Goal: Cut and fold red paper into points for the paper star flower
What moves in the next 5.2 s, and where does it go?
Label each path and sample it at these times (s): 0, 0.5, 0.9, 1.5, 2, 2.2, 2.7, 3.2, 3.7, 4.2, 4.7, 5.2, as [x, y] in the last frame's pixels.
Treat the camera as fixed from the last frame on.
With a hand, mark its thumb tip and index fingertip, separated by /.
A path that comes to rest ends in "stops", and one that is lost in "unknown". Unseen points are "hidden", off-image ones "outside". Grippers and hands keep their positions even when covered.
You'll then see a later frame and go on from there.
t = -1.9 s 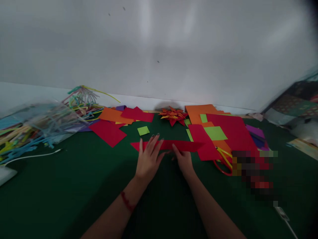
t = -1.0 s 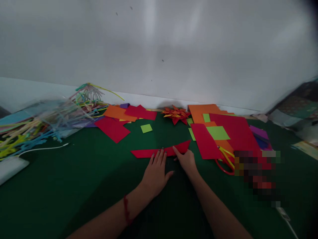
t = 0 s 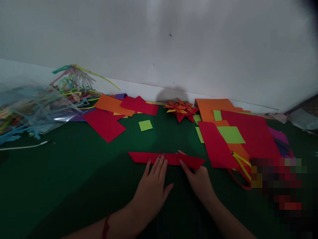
folded red paper strip: [167, 159] [168, 163] [168, 162] [167, 163] [167, 164] [167, 165] [169, 164] [168, 165] [168, 166] stops
left hand: [171, 183]/[169, 162] [170, 184]/[170, 163] [166, 175]/[168, 161] [166, 176]/[169, 160] [164, 173]/[170, 158] [164, 170]/[170, 158] [174, 178]/[170, 157] [172, 178]/[169, 158] [171, 177]/[169, 159] [171, 177]/[170, 161] [171, 177]/[172, 162] [169, 175]/[172, 160]
right hand: [182, 162]/[181, 151] [181, 176]/[169, 165] [181, 177]/[169, 165] [178, 179]/[166, 166] [179, 178]/[166, 166] [179, 181]/[165, 166] [185, 167]/[175, 161] [176, 172]/[168, 159] [176, 175]/[167, 160] [177, 180]/[171, 164] [178, 182]/[172, 163] [180, 172]/[173, 161]

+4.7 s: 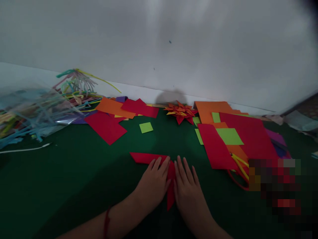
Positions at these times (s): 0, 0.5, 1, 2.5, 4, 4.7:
folded red paper strip: [171, 167] [170, 168] [171, 168] [168, 146] [172, 163] [176, 179]
left hand: [172, 178]/[173, 164] [170, 176]/[172, 161] [165, 175]/[174, 159] [171, 165]/[171, 151] [175, 193]/[170, 165] [174, 192]/[172, 165]
right hand: [178, 183]/[173, 164] [181, 174]/[173, 162] [181, 163]/[178, 156] [174, 175]/[171, 165] [186, 153]/[183, 148] [184, 177]/[174, 167]

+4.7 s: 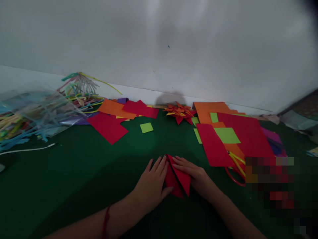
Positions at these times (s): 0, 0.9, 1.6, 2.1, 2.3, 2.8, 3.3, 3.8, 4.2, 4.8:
right hand: [183, 174]/[173, 165] [184, 179]/[171, 170] [184, 178]/[171, 170] [184, 179]/[170, 174] [185, 178]/[171, 173] [186, 177]/[171, 173] [185, 178]/[171, 172] [191, 161]/[182, 157] [170, 161]/[172, 162] [180, 160]/[175, 165]

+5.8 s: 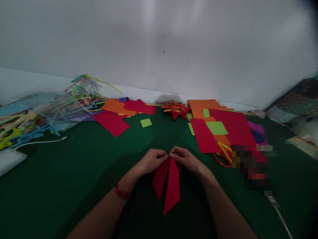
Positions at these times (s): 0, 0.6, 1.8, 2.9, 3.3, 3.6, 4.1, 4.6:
folded red paper strip: [168, 181] [170, 178] [168, 175] [166, 182] [169, 178] [168, 178] [167, 172] [166, 170]

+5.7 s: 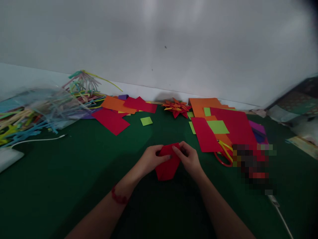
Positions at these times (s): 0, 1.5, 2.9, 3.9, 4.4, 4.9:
folded red paper strip: [168, 163] [170, 163] [165, 160] [170, 152] [170, 152] [174, 140]
left hand: [171, 155]/[170, 154] [165, 144]/[166, 150] [161, 140]/[161, 146] [174, 158]/[176, 146] [176, 164]/[171, 145] [171, 151]/[162, 133]
right hand: [174, 148]/[175, 152] [174, 149]/[174, 153] [169, 151]/[167, 153] [177, 149]/[175, 146] [177, 148]/[179, 148] [179, 143]/[180, 144]

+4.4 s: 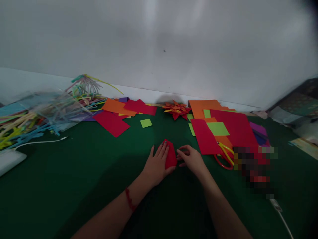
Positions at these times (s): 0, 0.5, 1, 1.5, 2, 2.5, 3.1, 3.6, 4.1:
folded red paper strip: [169, 155] [173, 143] [169, 140] [171, 140] [174, 141] [174, 160] [173, 163] [167, 150] [173, 150]
left hand: [176, 167]/[170, 147] [170, 153]/[161, 136] [167, 149]/[168, 147] [166, 147]/[165, 150] [167, 150]/[168, 150] [159, 147]/[167, 149] [160, 143]/[163, 136] [158, 143]/[158, 142] [163, 147]/[165, 147]
right hand: [177, 151]/[178, 150] [179, 145]/[179, 146] [176, 144]/[175, 144] [173, 147]/[173, 150] [171, 148]/[172, 150] [177, 152]/[178, 151] [175, 148]/[176, 148] [173, 149]/[172, 147] [182, 145]/[181, 144]

